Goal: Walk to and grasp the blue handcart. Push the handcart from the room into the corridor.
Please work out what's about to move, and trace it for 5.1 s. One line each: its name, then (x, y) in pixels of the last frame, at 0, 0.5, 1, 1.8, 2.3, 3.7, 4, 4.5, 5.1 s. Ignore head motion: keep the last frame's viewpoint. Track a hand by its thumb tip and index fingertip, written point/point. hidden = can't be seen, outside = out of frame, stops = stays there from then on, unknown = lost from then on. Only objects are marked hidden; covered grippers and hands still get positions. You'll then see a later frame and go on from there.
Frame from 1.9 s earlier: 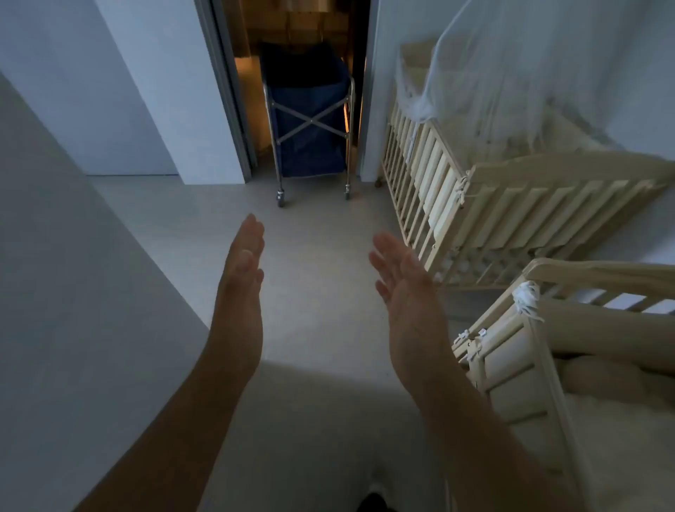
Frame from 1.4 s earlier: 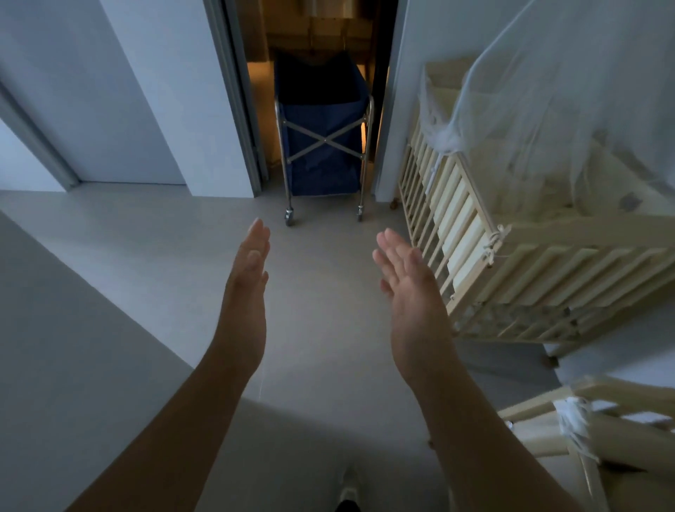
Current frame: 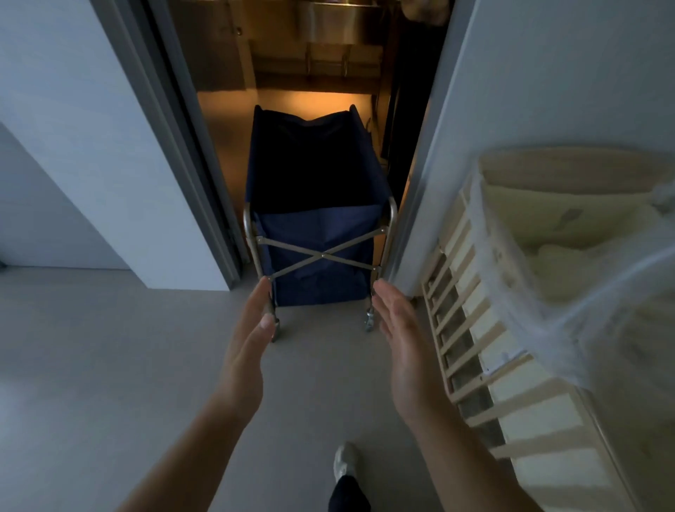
blue fabric handcart: (319, 209) (319, 209) (315, 204) (315, 208) (304, 234) (261, 343) (245, 367) (217, 398) (154, 410)
left hand: (272, 320)/(270, 279) (298, 223)/(273, 204) (278, 196)/(263, 182) (266, 217)/(256, 200) (252, 255)/(239, 234) (175, 496)/(149, 475) outside outside outside
right hand: (390, 308)/(375, 281) (349, 213)/(359, 206) (355, 184)/(366, 179) (359, 200)/(374, 195) (360, 238)/(374, 230) (353, 425)/(365, 383) (349, 451)/(358, 405) (327, 447)/(333, 402) (273, 412)/(263, 373)

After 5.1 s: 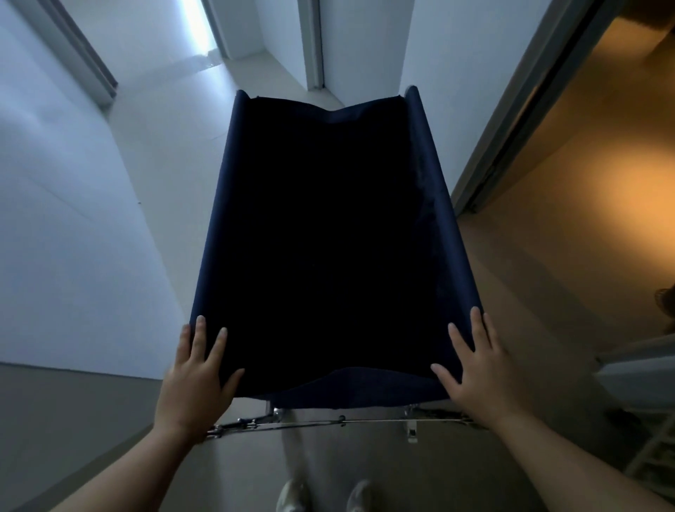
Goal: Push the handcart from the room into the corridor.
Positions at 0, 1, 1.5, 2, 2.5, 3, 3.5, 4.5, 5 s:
blue fabric handcart: (333, 255) (287, 192) (273, 157) (262, 138) (251, 117) (237, 94) (224, 80) (199, 44) (193, 36)
left hand: (244, 368)/(224, 335) (237, 295)/(208, 276) (231, 255)/(204, 243) (227, 229)/(199, 219) (223, 205)/(193, 199) (207, 179)/(186, 177) (193, 170)/(173, 153) (174, 119)/(153, 107) (172, 109)/(155, 104)
right hand: (433, 363)/(451, 322) (394, 251)/(405, 226) (376, 216)/(386, 195) (361, 185)/(371, 170) (347, 159)/(357, 149) (327, 129)/(337, 121) (309, 111)/(319, 99) (273, 70)/(285, 62) (265, 61)/(277, 52)

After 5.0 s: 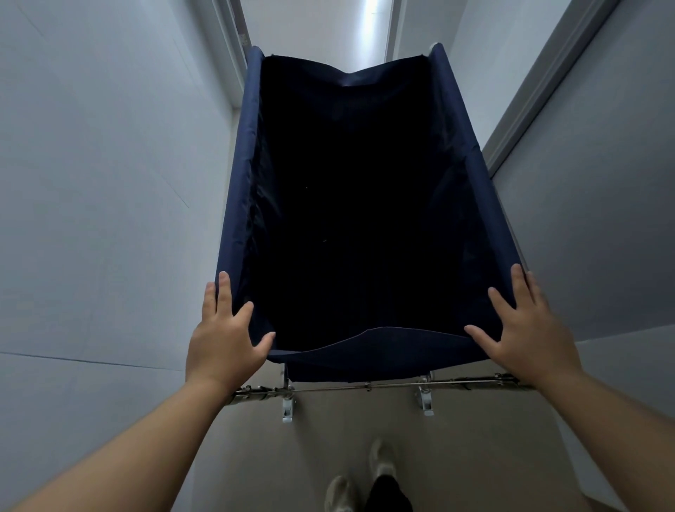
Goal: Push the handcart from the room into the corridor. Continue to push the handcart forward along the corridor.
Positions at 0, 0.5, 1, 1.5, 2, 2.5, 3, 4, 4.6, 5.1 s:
blue fabric handcart: (361, 220) (356, 186) (353, 141) (349, 109) (341, 80) (336, 52) (333, 27) outside outside outside
left hand: (271, 339)/(250, 314) (271, 300)/(252, 277) (274, 249)/(254, 228) (274, 205)/(255, 186) (275, 171)/(256, 155) (278, 134)/(260, 120) (278, 102)/(261, 88) (285, 33)/(264, 27) (283, 14)/(263, 7) outside
right hand: (469, 324)/(493, 291) (457, 283)/(481, 253) (443, 225)/(464, 202) (431, 181)/(450, 162) (421, 144)/(439, 127) (412, 116)/(429, 100) (402, 86)/(419, 73) (388, 28)/(403, 21) (380, 10)/(394, 2) outside

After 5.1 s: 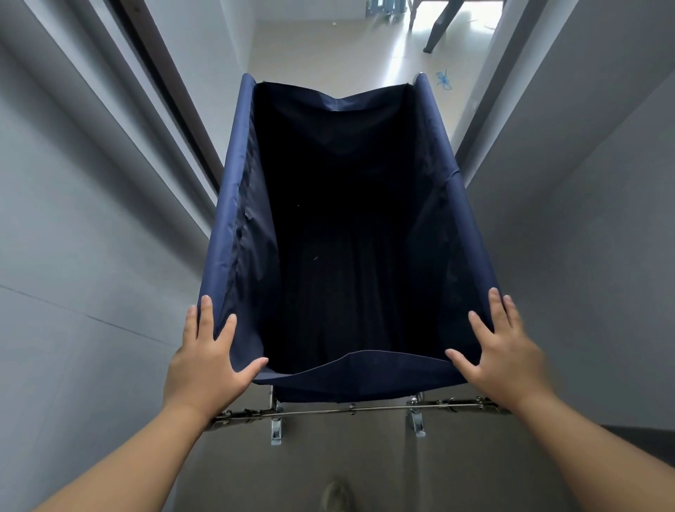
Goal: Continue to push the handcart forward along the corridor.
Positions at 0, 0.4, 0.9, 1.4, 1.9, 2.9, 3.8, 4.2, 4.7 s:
blue fabric handcart: (344, 243) (342, 211) (337, 176) (338, 140) (334, 118) (327, 58) (328, 25) (329, 14) (329, 3)
left hand: (264, 358)/(232, 323) (267, 312)/(237, 282) (269, 261)/(241, 239) (270, 220)/(244, 204) (273, 190)/(247, 176) (278, 115)/(256, 108) (282, 76)/(261, 72) (284, 62)/(264, 59) (286, 46)/(267, 44)
right hand: (449, 354)/(471, 321) (438, 308)/(461, 279) (426, 261)/(447, 238) (416, 219)/(435, 201) (408, 188)/(426, 172) (391, 115)/(408, 106) (382, 70)/(398, 66) (381, 53)/(395, 55) (379, 45)/(393, 42)

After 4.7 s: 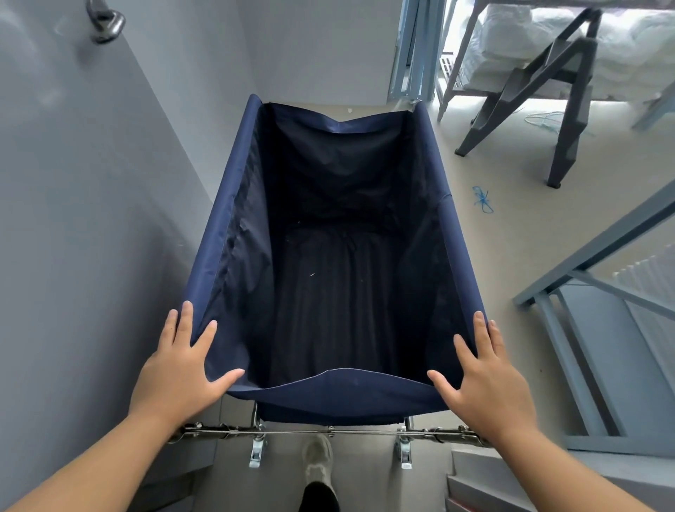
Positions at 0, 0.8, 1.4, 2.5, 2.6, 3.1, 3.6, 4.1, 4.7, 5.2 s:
blue fabric handcart: (335, 264) (342, 182) (346, 141) (365, 86) (366, 83) (371, 70) (376, 55) (384, 41) (398, 29) (410, 21)
left hand: (241, 371)/(213, 332) (269, 257)/(243, 230) (284, 198)/(260, 178) (311, 132)/(288, 122) (313, 128)/(291, 119) (322, 114)/(300, 104) (335, 99)/(312, 96) (357, 78)/(331, 86) (385, 62)/(355, 75) (406, 59)/(377, 62)
right hand: (432, 373)/(455, 344) (421, 269)/(442, 247) (415, 208)/(437, 196) (420, 140)/(438, 134) (421, 135)/(439, 130) (424, 118)/(440, 113) (431, 99)/(443, 98) (443, 81)/(453, 80) (459, 63)/(464, 63) (471, 49)/(472, 47)

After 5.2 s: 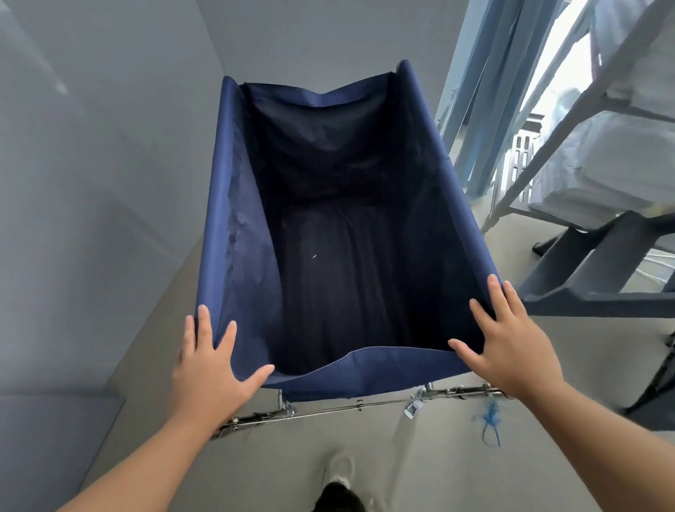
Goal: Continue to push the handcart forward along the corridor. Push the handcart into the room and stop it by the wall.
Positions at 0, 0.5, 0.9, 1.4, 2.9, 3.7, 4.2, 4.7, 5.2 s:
blue fabric handcart: (335, 241) (365, 207) (383, 176) (395, 157) (373, 122) (332, 88) (319, 71) (308, 54) (307, 49)
left hand: (269, 364)/(232, 325) (328, 326)/(285, 303) (357, 296)/(310, 280) (382, 272)/(334, 262) (425, 206)/(377, 217) (385, 149)/(348, 170) (372, 130)/(339, 156) (356, 99)/(325, 135) (354, 90)/(319, 126)
right hand: (453, 338)/(473, 307) (491, 279)/(502, 253) (507, 243)/(512, 220) (517, 213)/(518, 193) (480, 122)/(468, 108) (428, 81)/(418, 74) (403, 60)/(387, 52) (382, 46)/(366, 38) (380, 44)/(365, 37)

